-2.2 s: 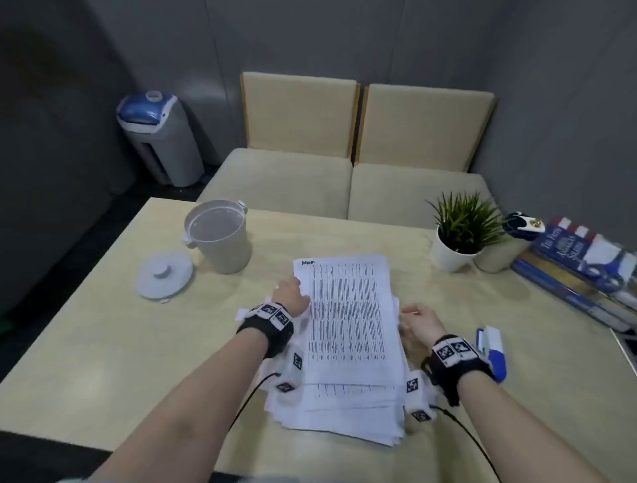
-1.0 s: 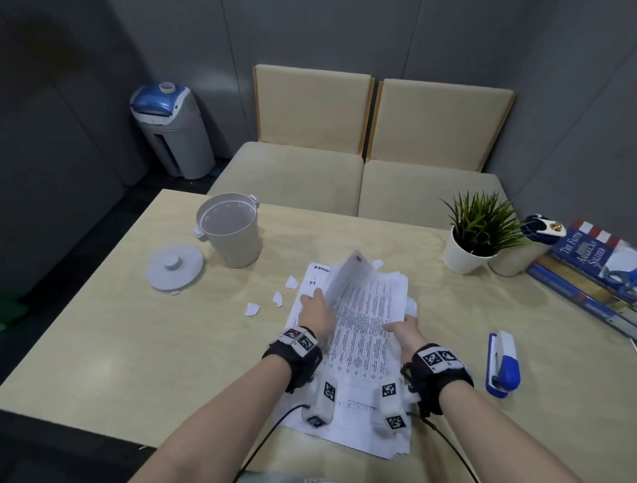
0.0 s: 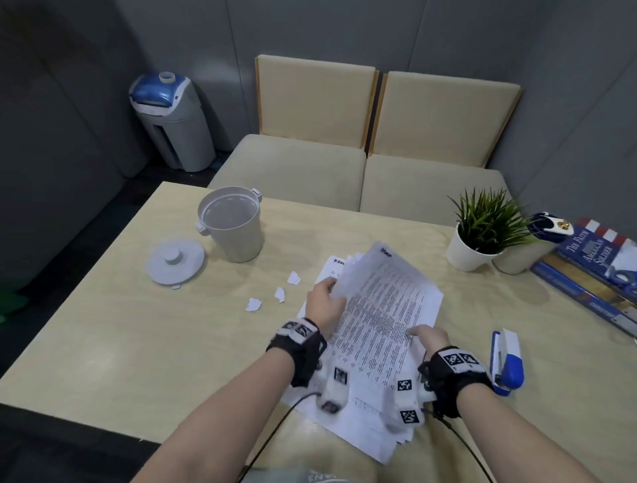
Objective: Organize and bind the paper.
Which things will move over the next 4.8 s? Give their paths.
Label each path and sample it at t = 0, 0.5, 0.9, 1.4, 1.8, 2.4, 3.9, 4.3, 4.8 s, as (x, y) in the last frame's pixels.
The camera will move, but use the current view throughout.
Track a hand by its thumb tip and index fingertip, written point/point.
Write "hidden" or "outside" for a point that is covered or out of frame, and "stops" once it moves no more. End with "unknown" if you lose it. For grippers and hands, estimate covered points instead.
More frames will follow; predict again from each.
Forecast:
stack of printed paper sheets: (372, 344) (372, 345) (388, 289) (369, 209) (365, 246) (363, 247) (377, 265) (374, 270) (371, 268)
left hand: (339, 300)/(347, 287) (340, 293)/(345, 296) (360, 239)/(362, 214) (319, 222)/(317, 206) (329, 248)/(317, 227) (322, 251)/(324, 238) (319, 221)/(315, 242) (321, 221)/(317, 227) (384, 255)/(398, 239)
right hand: (405, 335)/(425, 336) (410, 337)/(414, 339) (420, 308)/(408, 300) (407, 238)/(404, 217) (397, 267)/(402, 245) (411, 249)/(417, 236) (428, 262)/(454, 229) (445, 275)/(437, 244) (448, 266)/(436, 247)

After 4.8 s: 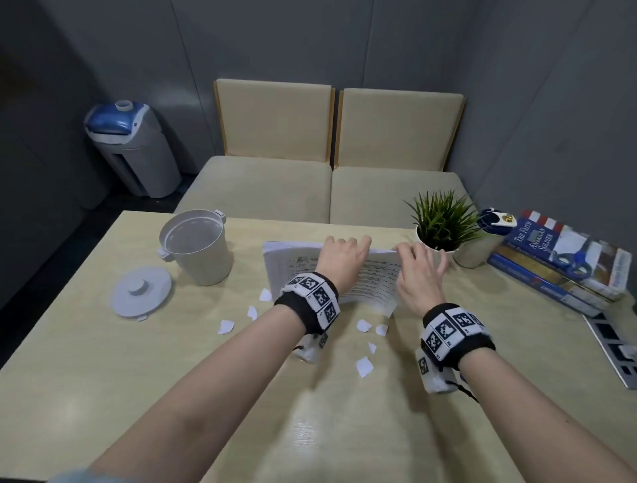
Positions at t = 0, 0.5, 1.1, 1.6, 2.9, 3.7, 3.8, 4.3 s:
stack of printed paper sheets: (336, 277) (340, 239) (327, 260) (323, 252) (352, 387) (352, 387) (351, 387) (347, 385)
blue and white stapler: (453, 345) (453, 345) (453, 345) (453, 345) (468, 335) (370, 281) (351, 284) (328, 283)
left hand: (347, 262)/(359, 246) (297, 227)/(296, 205) (284, 263)/(281, 251) (283, 252)/(280, 240) (304, 317)/(299, 311) (311, 313)/(313, 306) (312, 312)/(314, 308) (311, 309)/(309, 312)
right hand: (407, 267)/(395, 250) (375, 250)/(380, 234) (363, 251)/(377, 234) (382, 233)/(368, 213) (455, 335)/(476, 324) (360, 279)/(373, 267) (342, 284)/(355, 270) (329, 273)/(343, 268)

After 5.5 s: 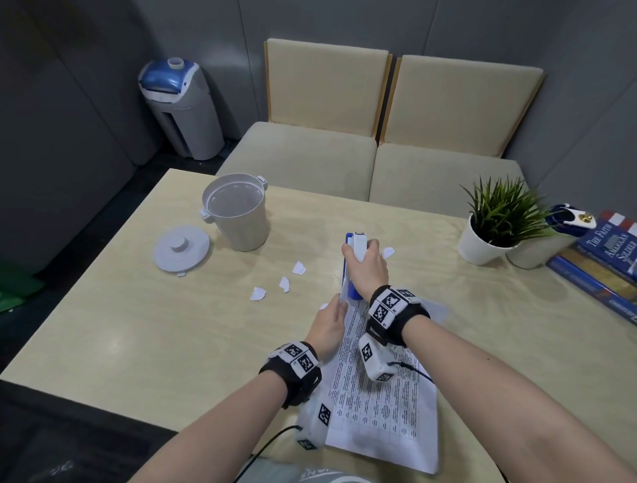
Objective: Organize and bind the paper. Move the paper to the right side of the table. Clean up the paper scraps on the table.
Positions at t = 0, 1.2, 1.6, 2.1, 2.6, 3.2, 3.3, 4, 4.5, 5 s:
stack of printed paper sheets: (381, 380) (381, 380) (382, 382) (377, 368) (358, 316) (428, 302) (463, 318) (561, 375) (571, 372) (571, 372)
blue and white stapler: (354, 265) (353, 263) (350, 265) (411, 263) (460, 325) (464, 330) (464, 331) (468, 337) (460, 332) (466, 332)
left hand: (347, 297)/(349, 305) (364, 298)/(353, 287) (361, 303)/(351, 293) (351, 299)/(349, 290) (333, 247)/(313, 229) (394, 238)/(392, 237) (432, 267)/(429, 266) (565, 399)/(523, 378) (397, 304)/(396, 311) (257, 292)/(254, 280)
right hand: (348, 245)/(359, 251) (339, 248)/(350, 258) (337, 254)/(345, 260) (413, 237)/(409, 247) (456, 329)/(468, 319) (499, 360)/(497, 331) (530, 381)/(530, 351) outside (476, 333)/(466, 323) (418, 323)/(419, 316)

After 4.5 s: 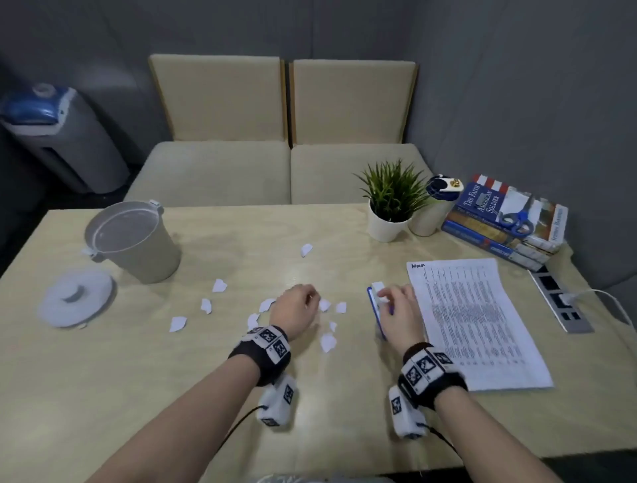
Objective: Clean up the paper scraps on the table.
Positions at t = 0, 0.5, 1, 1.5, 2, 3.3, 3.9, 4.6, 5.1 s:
white paper scrap: (178, 324) (179, 321) (190, 320) hidden hidden (137, 231) hidden hidden hidden
white paper scrap: (219, 286) (219, 286) (219, 286) (221, 284) (223, 291) (205, 308) (205, 308) (213, 308) hidden
white paper scrap: (307, 249) (307, 249) (307, 249) (307, 249) (305, 246) (298, 260) (135, 229) hidden hidden
left hand: (317, 296)/(319, 303) (176, 321)/(172, 310) (194, 321)/(188, 322) (221, 289)/(216, 276) (225, 295)/(222, 287) (124, 219)/(126, 214) (182, 317)/(187, 314) (214, 307)/(210, 309) (254, 304)/(251, 305)
right hand: (390, 304)/(381, 297) (344, 308)/(345, 301) (334, 308)/(337, 299) (322, 312)/(326, 305) (303, 253)/(302, 245) (297, 270)/(300, 259) (126, 216)/(129, 201) (271, 302)/(269, 298) (267, 332)/(268, 320)

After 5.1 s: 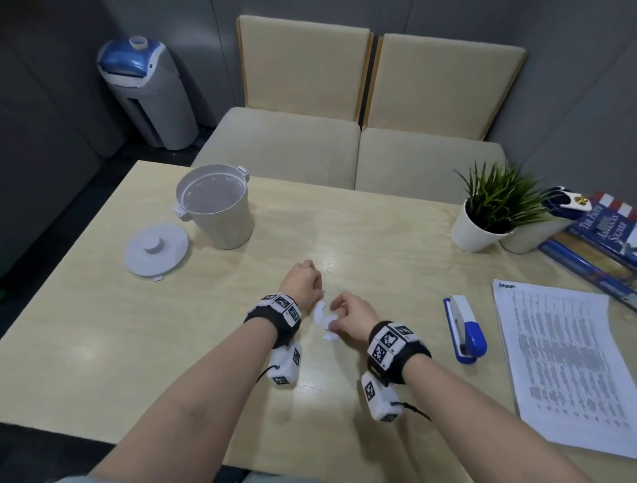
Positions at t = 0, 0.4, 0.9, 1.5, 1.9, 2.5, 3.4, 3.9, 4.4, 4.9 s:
white paper scrap: hidden (401, 331) (408, 315) (399, 330) (405, 343) hidden hidden hidden hidden hidden
tiny white paper scrap: (401, 332) (401, 332) (401, 332) (403, 343) (402, 359) hidden hidden hidden hidden hidden
squarish white paper scrap: (395, 348) (395, 348) (395, 348) (395, 348) (393, 348) (395, 359) (361, 303) (230, 179) hidden hidden
left hand: (321, 291)/(317, 291) (313, 301)/(311, 286) (321, 314)/(323, 304) (327, 339)/(329, 321) (332, 337)/(333, 332) (328, 334)/(333, 335) (208, 193)/(212, 180) (172, 233)/(180, 224) (252, 310)/(255, 301) (311, 315)/(290, 288)
right hand: (331, 324)/(333, 311) (334, 320)/(334, 319) (406, 321)/(407, 317) (400, 335)/(402, 335) (403, 354)/(406, 340) (402, 362)/(400, 354) (360, 305)/(365, 300) (232, 179)/(235, 169) (246, 177)/(243, 159) (362, 289)/(366, 273)

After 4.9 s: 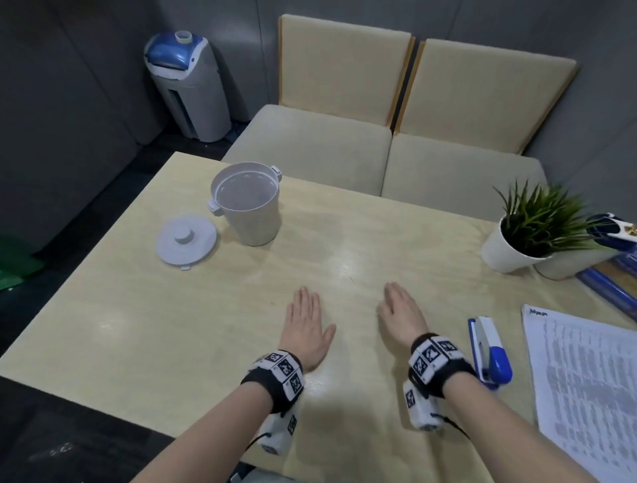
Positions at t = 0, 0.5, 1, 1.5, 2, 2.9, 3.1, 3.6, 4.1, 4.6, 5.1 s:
left hand: (330, 320)/(311, 291) (360, 303)/(358, 275) (353, 329)/(360, 304) (293, 322)/(272, 294) (348, 352)/(337, 314) (342, 328)/(338, 318) (342, 326)/(339, 321) (340, 321)/(338, 319) (330, 316)/(330, 318) (240, 195)/(238, 195) (232, 185)/(232, 183)
right hand: (384, 299)/(389, 284) (433, 348)/(435, 327) (385, 353)/(409, 331) (359, 349)/(371, 321) (357, 328)/(363, 300) (353, 326)/(357, 314) (357, 322)/(355, 322) (364, 321)/(362, 315) (377, 332)/(377, 331) (377, 332)/(378, 334) (345, 270)/(347, 268)

